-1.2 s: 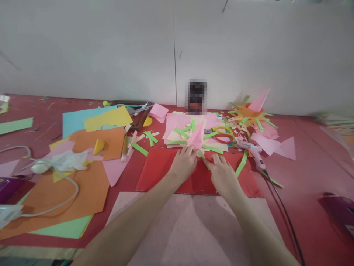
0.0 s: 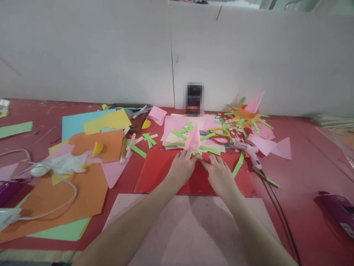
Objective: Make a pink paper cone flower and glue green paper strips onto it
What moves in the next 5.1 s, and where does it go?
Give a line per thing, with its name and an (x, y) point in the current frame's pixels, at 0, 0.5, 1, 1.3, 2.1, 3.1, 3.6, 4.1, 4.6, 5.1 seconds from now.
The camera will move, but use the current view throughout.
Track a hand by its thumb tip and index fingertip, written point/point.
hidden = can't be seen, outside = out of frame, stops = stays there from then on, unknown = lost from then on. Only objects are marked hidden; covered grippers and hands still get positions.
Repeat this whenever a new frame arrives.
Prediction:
pink hot glue gun: (251, 151) (251, 151) (251, 151) (251, 151) (249, 150) (250, 150) (257, 144) (240, 148) (223, 152) (219, 153)
left hand: (192, 161)/(198, 156) (192, 159)/(197, 156) (187, 154)/(189, 148) (187, 155)/(190, 147) (191, 128)/(191, 121) (193, 130)/(197, 129) (183, 153)/(186, 149) (180, 159)/(183, 155) (182, 161)/(185, 158) (193, 166)/(192, 164)
right hand: (211, 168)/(200, 159) (211, 165)/(202, 159) (204, 158)/(200, 153) (202, 161)/(198, 154) (247, 150)/(247, 148) (251, 155)/(254, 156) (256, 152)/(258, 151) unknown

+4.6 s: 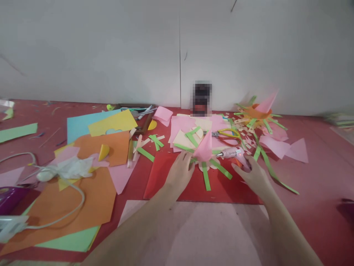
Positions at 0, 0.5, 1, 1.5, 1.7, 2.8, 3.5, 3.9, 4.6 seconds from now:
pink hot glue gun: (235, 154) (231, 155) (230, 154) (228, 155) (228, 156) (228, 156) (230, 157) (230, 157) (235, 155)
left hand: (191, 163)/(195, 160) (204, 169)/(202, 166) (205, 173)/(203, 167) (206, 177)/(206, 171) (206, 177)/(205, 171) (205, 177)/(204, 171) (204, 176)/(203, 168) (205, 175)/(202, 168) (204, 168)/(204, 167)

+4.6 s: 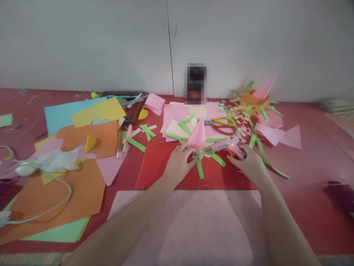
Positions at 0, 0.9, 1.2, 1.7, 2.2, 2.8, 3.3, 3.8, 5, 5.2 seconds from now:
pink hot glue gun: (228, 144) (228, 145) (228, 143) (228, 144) (228, 144) (230, 142) (245, 136) (247, 135) (223, 142) (222, 143)
left hand: (197, 158)/(197, 157) (197, 160)/(198, 153) (197, 160)/(197, 158) (197, 160)/(196, 156) (197, 160)/(198, 155) (196, 157)/(197, 154) (203, 120)/(202, 119) (200, 111)/(202, 110) (194, 153)/(192, 151) (197, 158)/(195, 152)
right hand: (229, 156)/(235, 149) (228, 155)/(235, 149) (228, 156)/(235, 148) (229, 155)/(235, 147) (229, 155)/(234, 147) (229, 154)/(236, 146) (239, 146)/(246, 144) (241, 144)/(248, 145) (222, 154)/(229, 147) (221, 154)/(228, 147)

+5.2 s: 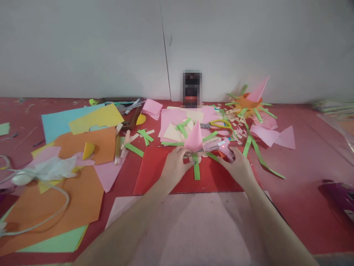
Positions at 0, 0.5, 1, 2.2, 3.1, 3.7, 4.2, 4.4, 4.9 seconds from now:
pink hot glue gun: (219, 146) (219, 147) (218, 146) (218, 146) (219, 147) (218, 148) (227, 144) stops
left hand: (194, 161)/(192, 156) (195, 165)/(192, 162) (195, 165)/(191, 160) (194, 166)/(195, 167) (193, 166)/(192, 169) (194, 166)/(192, 168) (192, 161)/(193, 161) stops
right hand: (218, 157)/(225, 150) (218, 157)/(226, 149) (219, 156)/(225, 150) (220, 157)/(225, 150) (222, 157)/(225, 150) (219, 159)/(226, 151) (226, 155)/(233, 147) stops

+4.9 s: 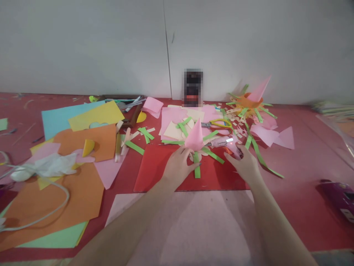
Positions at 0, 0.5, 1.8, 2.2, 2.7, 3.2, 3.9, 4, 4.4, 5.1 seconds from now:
pink hot glue gun: (227, 143) (227, 142) (226, 142) (227, 143) (227, 142) (227, 142) (228, 141) (230, 141) (236, 137) (238, 136)
left hand: (198, 164)/(193, 160) (199, 170)/(193, 162) (196, 164)/(196, 157) (196, 164)/(195, 160) (196, 163)/(194, 160) (196, 163)/(196, 161) (197, 160)/(196, 155) (196, 156)/(195, 153) (197, 121)/(198, 114) (199, 112)/(201, 113)
right hand: (226, 153)/(233, 146) (226, 153)/(233, 147) (226, 153)/(232, 147) (226, 153)/(232, 147) (225, 153)/(232, 147) (225, 153)/(232, 147) (226, 152)/(233, 145) (227, 151)/(235, 145) (231, 147)/(237, 144) (232, 146)/(237, 145)

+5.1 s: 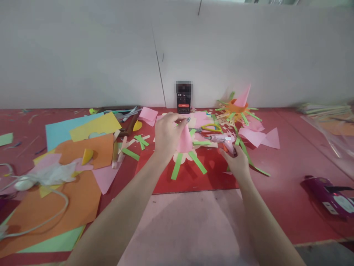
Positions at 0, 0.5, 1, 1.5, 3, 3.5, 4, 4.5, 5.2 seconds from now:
pink hot glue gun: (226, 140) (228, 139) (227, 138) (222, 140) (215, 144) (215, 144) (215, 144) (216, 144) (222, 144)
left hand: (185, 120)/(188, 121) (190, 120)/(193, 123) (190, 124)/(192, 124) (182, 147)/(182, 146) (189, 165)/(188, 158) (188, 166)/(187, 159) (188, 165)/(188, 159) (196, 179)/(194, 169) (192, 169)/(189, 173)
right hand: (221, 149)/(227, 147) (223, 148)/(228, 147) (221, 148)/(227, 148) (218, 151)/(226, 146) (213, 154)/(220, 148) (213, 154)/(220, 149) (213, 154)/(220, 149) (215, 154)/(222, 148) (220, 154)/(227, 147)

